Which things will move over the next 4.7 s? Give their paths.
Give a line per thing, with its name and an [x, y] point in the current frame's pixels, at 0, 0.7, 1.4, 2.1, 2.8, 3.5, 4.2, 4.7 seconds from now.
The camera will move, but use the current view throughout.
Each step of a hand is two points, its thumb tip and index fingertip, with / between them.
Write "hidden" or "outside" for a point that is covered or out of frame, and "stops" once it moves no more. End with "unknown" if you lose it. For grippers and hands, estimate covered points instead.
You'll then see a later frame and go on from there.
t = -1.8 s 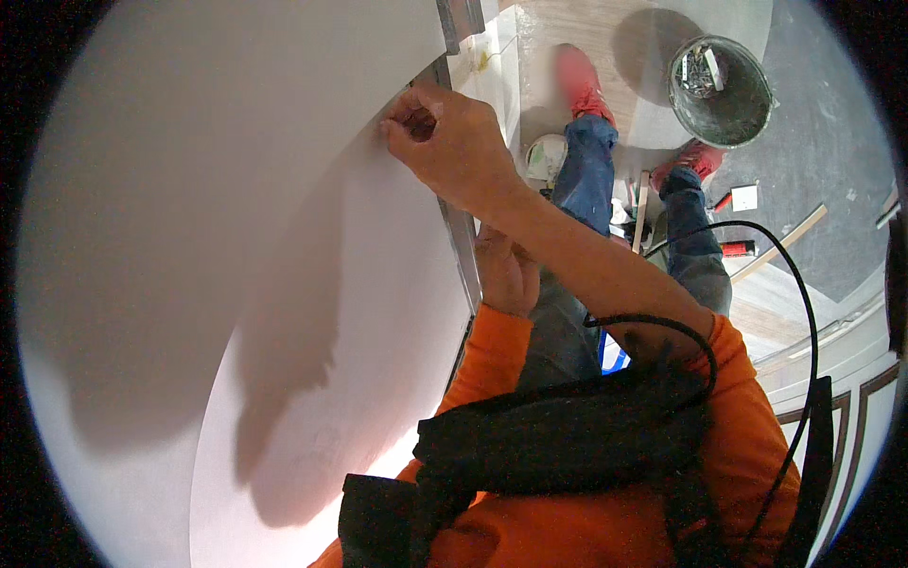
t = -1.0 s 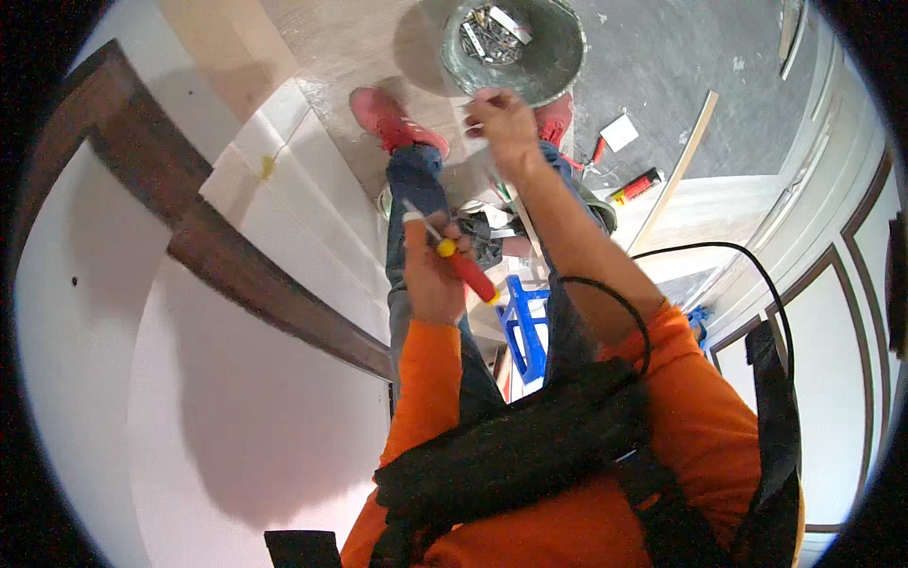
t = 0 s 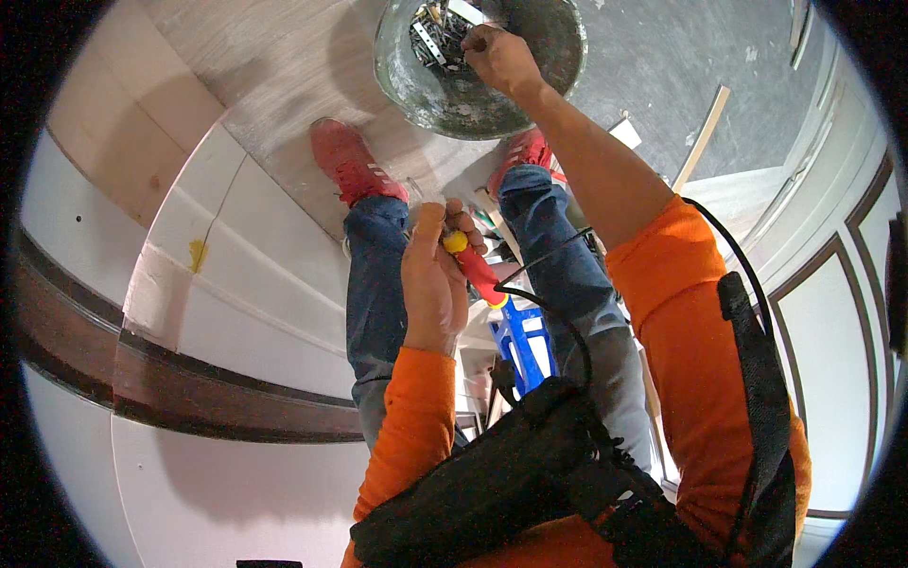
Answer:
red and yellow screwdriver: [463, 253] [466, 250] [462, 250] [458, 247] [479, 248] [414, 350] [449, 308] [440, 309]
left hand: [428, 208]/[456, 208] [437, 206]/[460, 205] [432, 205]/[456, 205] [427, 204]/[453, 202] [450, 190]/[474, 197] [384, 298]/[391, 278] [426, 262]/[451, 251] [423, 249]/[443, 253]
right hand: [467, 54]/[467, 45] [462, 33]/[467, 29] [467, 9]/[472, 9] [458, 45]/[466, 38] [482, 17]/outside [419, 172]/[417, 159] [453, 15]/[464, 16] [476, 8]/[471, 10]

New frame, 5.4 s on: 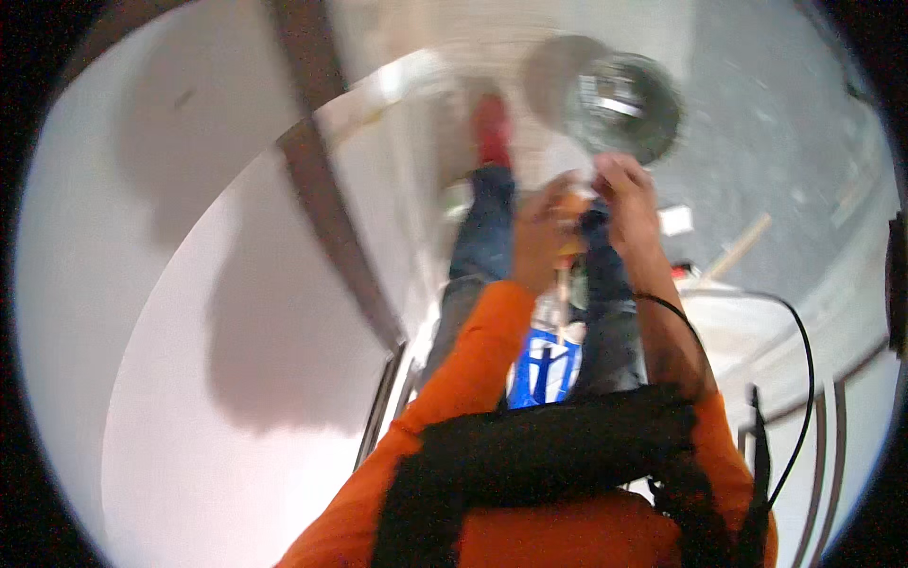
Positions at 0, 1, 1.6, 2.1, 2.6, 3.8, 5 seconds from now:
red and yellow screwdriver: [570, 210] [467, 272] [475, 270] [472, 270] [477, 288] [416, 283] [382, 270]
left hand: [571, 210]/[575, 183] [355, 225]/[366, 216] [385, 217]/[393, 214] [397, 214]/[404, 214] [397, 232]/[412, 233] [245, 241]/[257, 216] [263, 209]/[295, 193]
right hand: [610, 156]/[608, 165] [479, 293]/[478, 257] [483, 295]/[484, 260] [479, 297]/[485, 260] [485, 313]/[489, 275] [432, 311]/[433, 272] [401, 303]/[400, 259]

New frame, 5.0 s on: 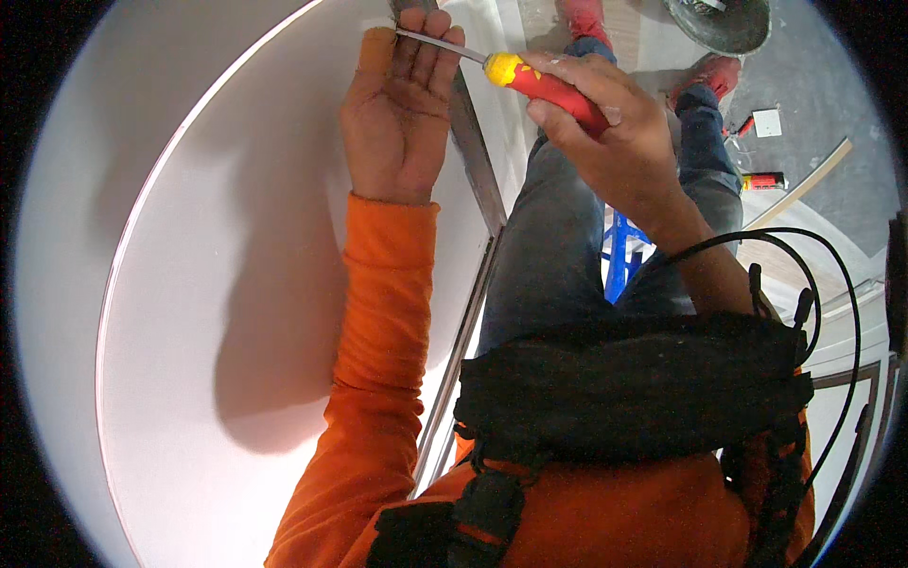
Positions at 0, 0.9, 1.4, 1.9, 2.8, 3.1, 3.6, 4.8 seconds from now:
red and yellow screwdriver: [514, 72] outside outside outside [486, 26] [498, 31] [467, 19] [444, 4]
left hand: [366, 36]/[401, 21] outside outside [372, 2]/outside [377, 34]/[390, 14] [390, 32]/[407, 17] [358, 33]/[372, 14] [392, 22]/outside
right hand: [537, 108]/[534, 59] outside outside [509, 9]/outside [515, 47]/[504, 12] [527, 52]/[511, 14] [501, 42]/[486, 4] [493, 20]/outside

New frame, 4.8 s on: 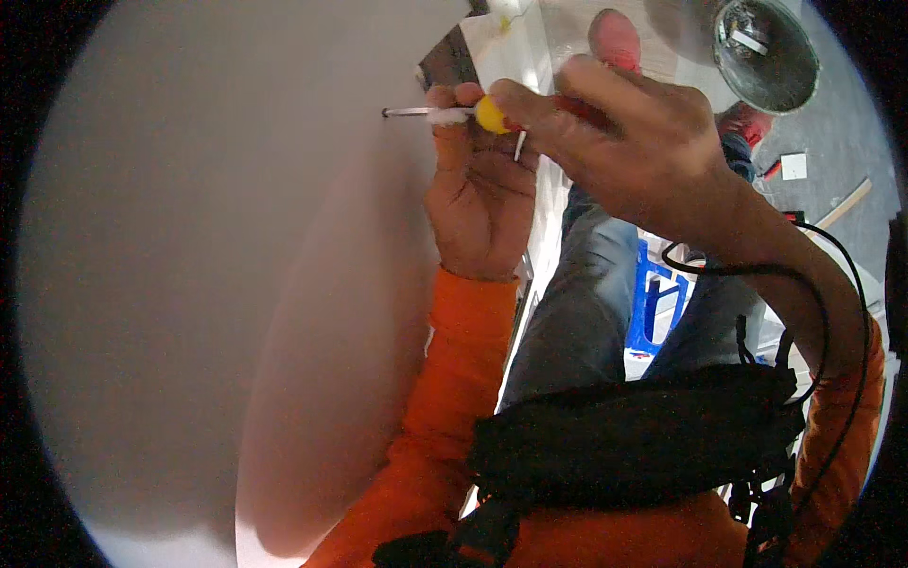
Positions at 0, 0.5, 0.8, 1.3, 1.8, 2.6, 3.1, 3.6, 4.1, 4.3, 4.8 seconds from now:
red and yellow screwdriver: [499, 115] [493, 86] [507, 113] [511, 103] [517, 100] [582, 123] [515, 126] [510, 120] [496, 100] [492, 109] [515, 150]
left hand: [430, 131]/[444, 90] [410, 111]/[426, 69] [408, 122]/[425, 87] [403, 120]/[395, 93] [413, 117]/[405, 90] [418, 126]/[446, 93] [441, 126]/[467, 88] [436, 130]/[468, 88] [429, 115]/[454, 81] [432, 127]/[453, 85] [425, 133]/[461, 107]
right hand: [559, 139]/[516, 95] [522, 88]/[512, 53] [546, 134]/[532, 100] [566, 123]/[551, 73] [581, 128]/[562, 82] [615, 168]/[608, 114] [567, 161]/[538, 102] [573, 157]/[532, 123] [572, 129]/[509, 85] [542, 117]/[517, 86] [566, 168]/[514, 110]

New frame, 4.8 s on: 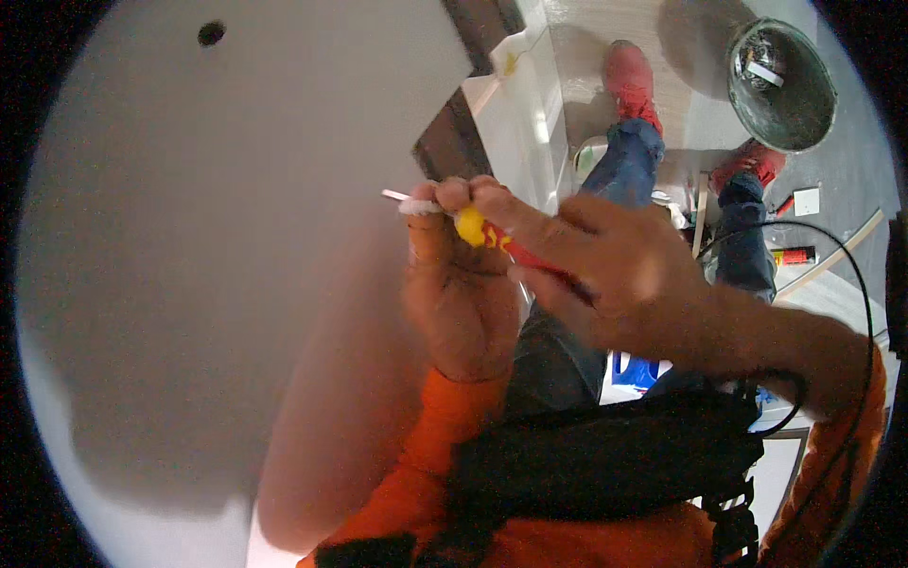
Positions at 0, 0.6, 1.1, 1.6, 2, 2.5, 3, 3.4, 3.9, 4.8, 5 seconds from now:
red and yellow screwdriver: [482, 231] [460, 211] [532, 194] [485, 197] [466, 215] [449, 226] [464, 217] [459, 218] [462, 206] [669, 169] [727, 216]
small metal screw: hidden hidden [363, 175] [363, 175] [348, 200] hidden hidden hidden hidden [360, 186] hidden
left hand: [401, 208]/[434, 181] [387, 198]/[417, 178] [432, 201]/[451, 161] [435, 212]/[416, 170] [406, 219]/[417, 178] [382, 231]/[415, 201] [390, 217]/[419, 187] [392, 228]/[409, 190] [371, 213]/[395, 182] [335, 244]/[256, 199] [338, 165]/[265, 170]
right hand: [537, 247]/[482, 190] [529, 224]/[492, 187] [558, 229]/[538, 178] [525, 234]/[505, 173] [508, 253]/[485, 189] [515, 250]/[476, 209] [525, 241]/[493, 204] [515, 258]/[485, 221] [482, 210]/[486, 204] [679, 194]/[660, 169] [728, 232]/[722, 210]

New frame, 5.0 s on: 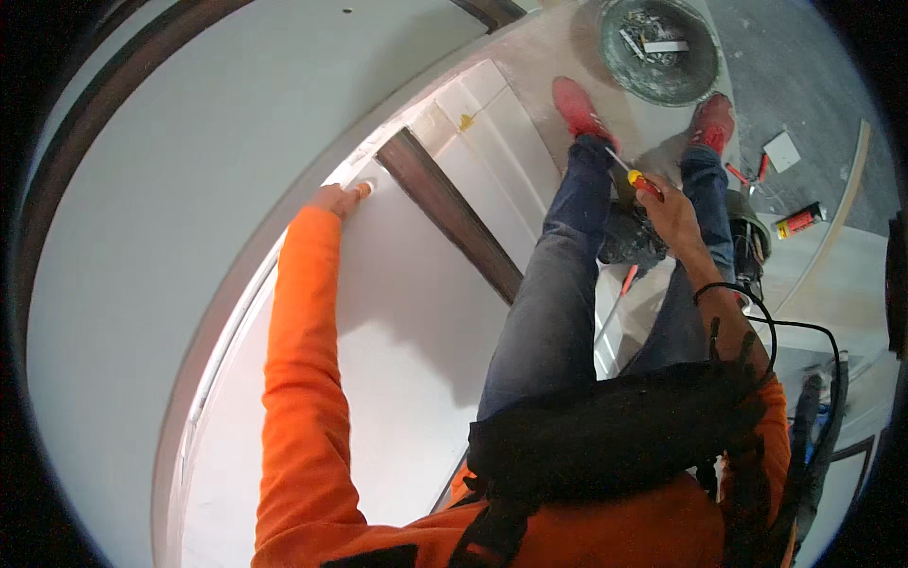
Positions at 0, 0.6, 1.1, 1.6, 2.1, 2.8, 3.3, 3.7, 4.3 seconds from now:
red and yellow screwdriver: [638, 180] [686, 167] [452, 177] [421, 187] [439, 196] [438, 188] [435, 183] [424, 196] [394, 179]
small metal screw: hidden hidden hidden hidden [370, 196] [369, 190] [371, 192] [359, 191] [341, 187]
left hand: [366, 188]/[335, 194] [389, 195]/[372, 165] [620, 250]/[602, 224] [602, 254]/[587, 233] [409, 197]/[427, 172] [402, 190]/[414, 176] [396, 191]/[403, 180] [398, 198]/[408, 182] [392, 187]/[400, 174]
right hand: [637, 191]/[638, 178] [686, 183]/[692, 162] [454, 206]/[447, 178] [415, 213]/[411, 169] [440, 209]/[441, 180] [445, 202]/[434, 174] [463, 190]/[422, 178] [416, 195]/[434, 198] [390, 145]/[399, 89]

